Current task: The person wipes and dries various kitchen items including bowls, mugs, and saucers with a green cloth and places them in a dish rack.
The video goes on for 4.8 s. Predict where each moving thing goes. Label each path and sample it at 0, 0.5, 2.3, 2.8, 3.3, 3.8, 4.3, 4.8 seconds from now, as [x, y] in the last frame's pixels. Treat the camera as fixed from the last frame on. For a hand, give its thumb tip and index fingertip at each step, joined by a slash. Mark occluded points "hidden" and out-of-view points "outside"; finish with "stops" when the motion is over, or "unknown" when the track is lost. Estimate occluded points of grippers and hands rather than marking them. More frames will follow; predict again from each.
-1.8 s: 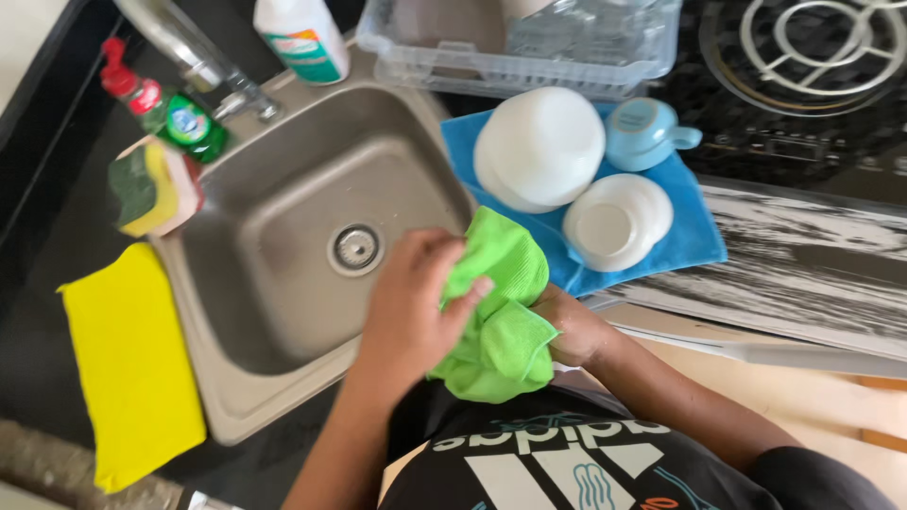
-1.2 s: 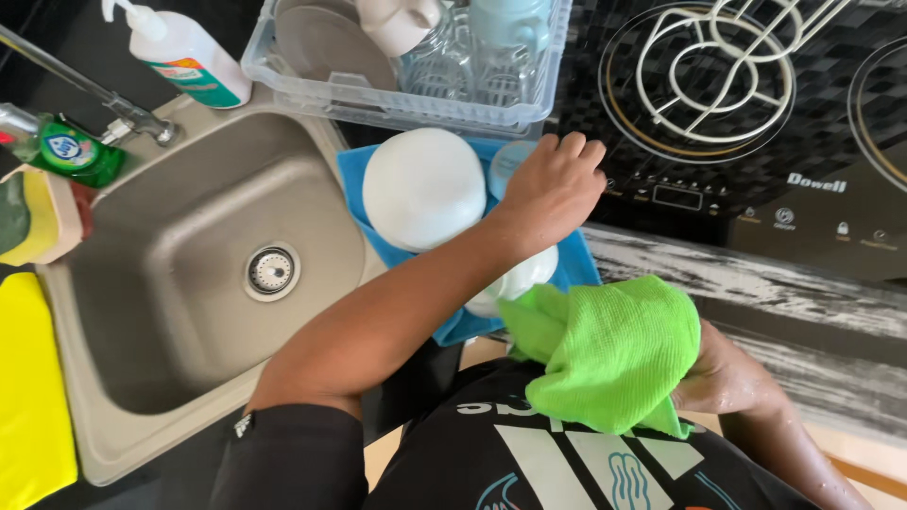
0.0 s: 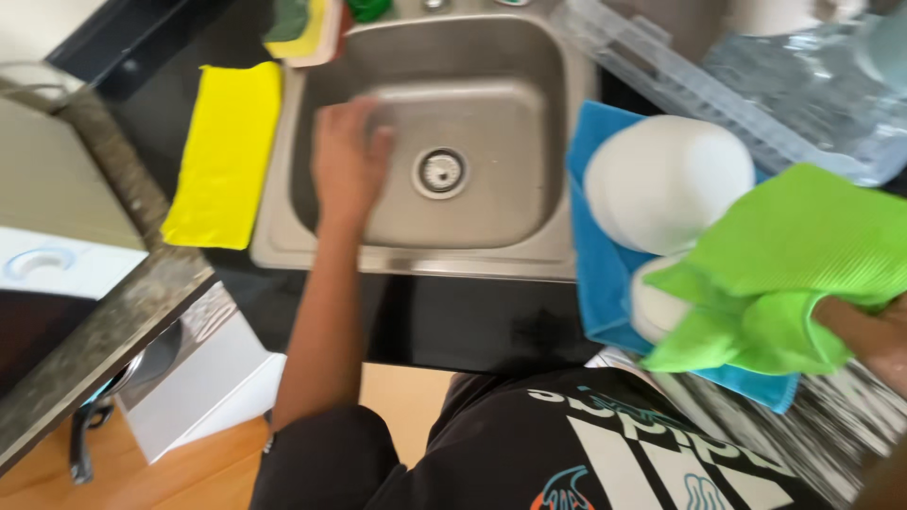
green cloth: [787, 269] [796, 272] [770, 287] stops
yellow cloth: [227, 156] [248, 131] outside outside [886, 258] [884, 305] [884, 388] outside
left hand: [388, 135]/[376, 102] [230, 140]/[231, 137] unknown
right hand: [805, 307]/[803, 254] [824, 309]/[848, 259] outside outside [884, 233]/[867, 225] [878, 299]/[840, 248] [904, 400]/[853, 370] outside

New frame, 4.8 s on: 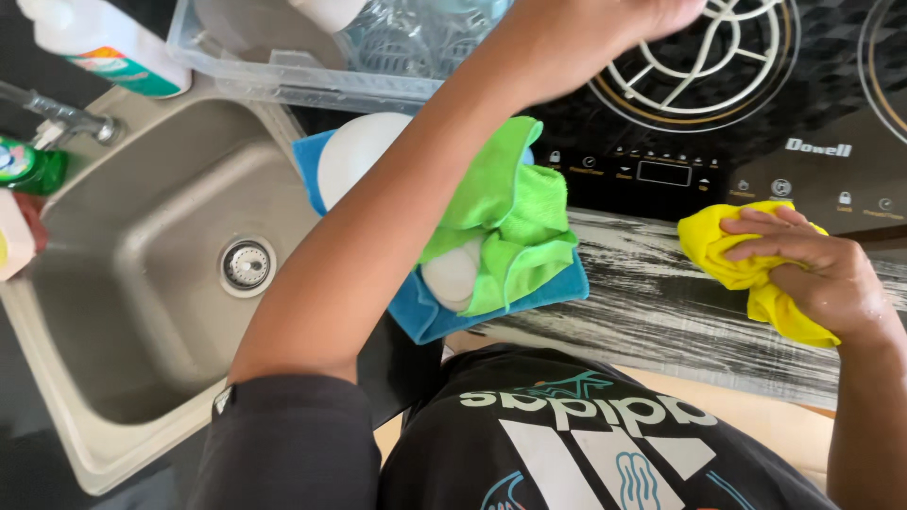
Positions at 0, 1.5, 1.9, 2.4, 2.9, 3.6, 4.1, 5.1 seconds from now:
green cloth: [510, 220] [510, 220] [526, 204] [689, 230] [548, 211] [524, 198] [526, 231] [461, 266]
yellow cloth: [751, 266] outside [19, 457] stops
white wire mug stand: [697, 50] hidden [663, 37] stops
blue mug with pale lettering: [508, 146] [508, 146] [508, 146] [486, 141] [498, 126] [504, 207] [484, 220] [451, 227]
left hand: [653, 21]/outside outside [358, 265]/[338, 228] [543, 162]/[538, 173] [486, 135]/[465, 138] [438, 203]/[439, 193] [424, 176]/[431, 167] [440, 180]/[468, 195]
right hand: [776, 270]/[734, 258] [481, 254]/[466, 216] [598, 202]/[564, 166] [727, 206]/[721, 183] [594, 245]/[581, 201] [475, 180]/[452, 144] [531, 240]/[501, 215] [486, 322]/[481, 282]

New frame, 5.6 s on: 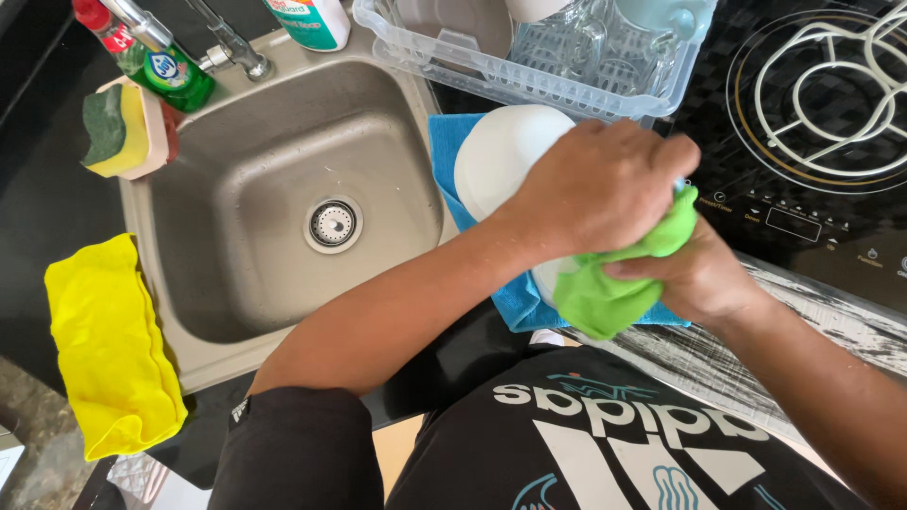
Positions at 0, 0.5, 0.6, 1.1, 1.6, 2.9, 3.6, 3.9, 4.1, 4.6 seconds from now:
green cloth: [616, 276] [615, 297] [624, 273] [749, 157] [693, 125] [643, 243] [643, 264] [624, 277] [610, 280] [653, 277]
blue mug with pale lettering: [677, 186] [612, 237] [633, 220] [642, 220] [676, 183] [590, 207] [650, 199] [631, 204] [639, 205] [639, 211]
left hand: [667, 174]/[668, 167] [643, 162]/[646, 181] [646, 153]/[642, 157] [597, 195]/[622, 202] [600, 204]/[636, 180] [584, 151]/[603, 155] [627, 225]/[653, 136] [619, 174]/[614, 162] [630, 217]/[613, 151] [637, 262]/[646, 163]
right hand: [610, 273]/[614, 214] [614, 255]/[605, 259] [608, 265]/[605, 233] [731, 135]/[758, 125] [682, 155]/[684, 129] [632, 282]/[622, 248] [606, 269]/[610, 232] [604, 261]/[602, 221] [620, 267]/[611, 227] [649, 268]/[641, 237]

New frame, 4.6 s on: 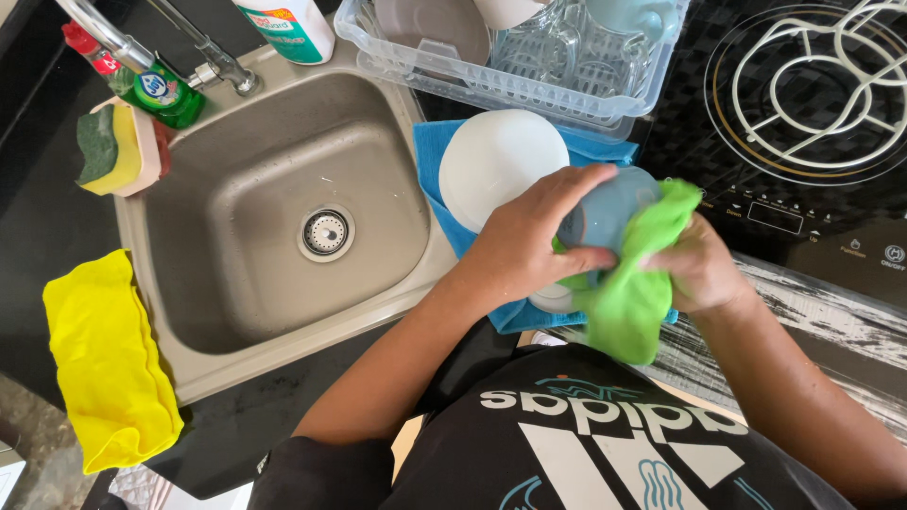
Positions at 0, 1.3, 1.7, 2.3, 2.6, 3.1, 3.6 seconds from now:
green cloth: [638, 276] [647, 214] stops
white wire mug stand: [819, 92] [819, 92] [868, 58] [858, 73] [857, 76] [849, 80] [833, 78]
blue mug with pale lettering: [612, 213] [893, 120] outside outside outside outside outside
left hand: [614, 263]/[617, 166] [810, 218]/[813, 44] [852, 139]/[795, 146] [833, 133]/[802, 144] [844, 124]/[808, 142] [851, 119]/[816, 134] [807, 75]/[808, 66]
right hand: [632, 268]/[624, 238] outside outside outside outside outside outside

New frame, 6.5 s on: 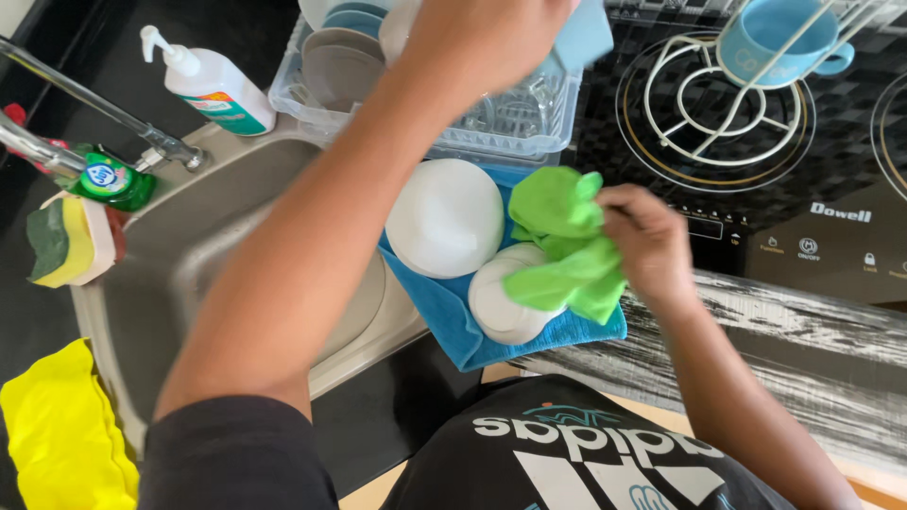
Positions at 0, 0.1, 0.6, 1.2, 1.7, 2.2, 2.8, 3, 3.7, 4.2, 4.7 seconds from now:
green cloth: [567, 244] [587, 225] [501, 241] [552, 329] [576, 186] [486, 309] [506, 323] [518, 318] [548, 334] [551, 320] [606, 253]
light blue mug with dark Coffee lettering: [581, 35] [547, 99] [508, 228] [552, 233] [514, 239] [524, 240] [553, 244] [544, 237] [554, 253] [537, 261] [558, 274]
left hand: outside [529, 74]/[500, 75] [500, 231]/[486, 241] [495, 213]/[504, 204] [469, 219]/[473, 218] [525, 246]/[512, 235] [526, 278]/[520, 181] [530, 290]/[519, 174] [491, 219]/[532, 247] [554, 278]/[551, 183] [528, 307]/[540, 237]
right hand: [603, 218]/[594, 203] [643, 208]/[640, 181] [538, 203]/[550, 152] [583, 251]/[549, 252] [654, 192]/[699, 102] [581, 257]/[561, 255] [547, 270]/[547, 260] [573, 277]/[573, 263] [576, 301]/[563, 278] [577, 302]/[561, 277] [594, 219]/[577, 193]

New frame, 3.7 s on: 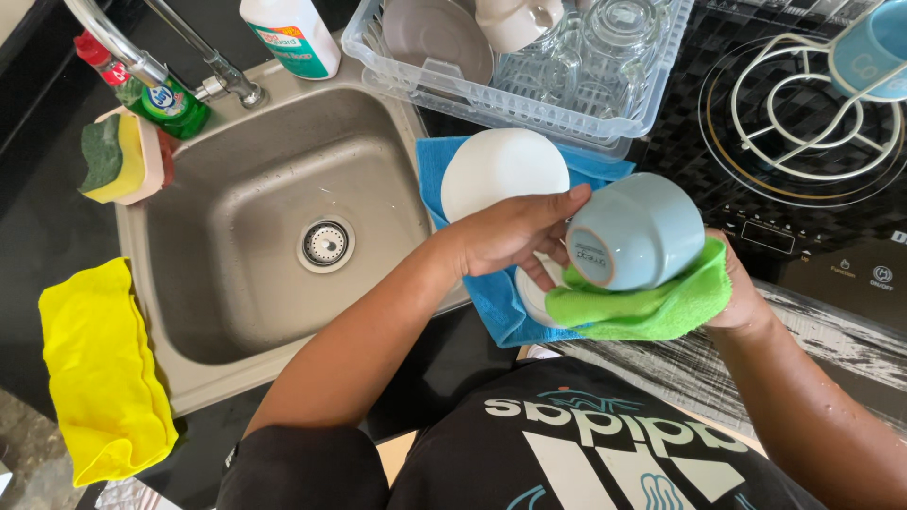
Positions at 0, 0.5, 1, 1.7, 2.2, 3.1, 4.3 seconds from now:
green cloth: [652, 305] [637, 294] [714, 230] [628, 170] [664, 188] [628, 245] [643, 289]
light blue mug with dark Coffee lettering: [635, 232] [612, 238] [637, 253] [583, 219] [600, 206] [581, 234] [631, 234]
left hand: [580, 186]/[603, 225] [643, 255]/[650, 157] [610, 280]/[628, 212] [583, 192]/[594, 205] [570, 197]/[588, 204] [570, 164]/[592, 196] [653, 269]/[642, 186]
right hand: [635, 288]/[627, 263] [629, 290]/[617, 263] [667, 206]/[656, 177] [616, 234]/[588, 190] [665, 191]/[668, 200] [613, 297]/[618, 241] [630, 279]/[626, 289]

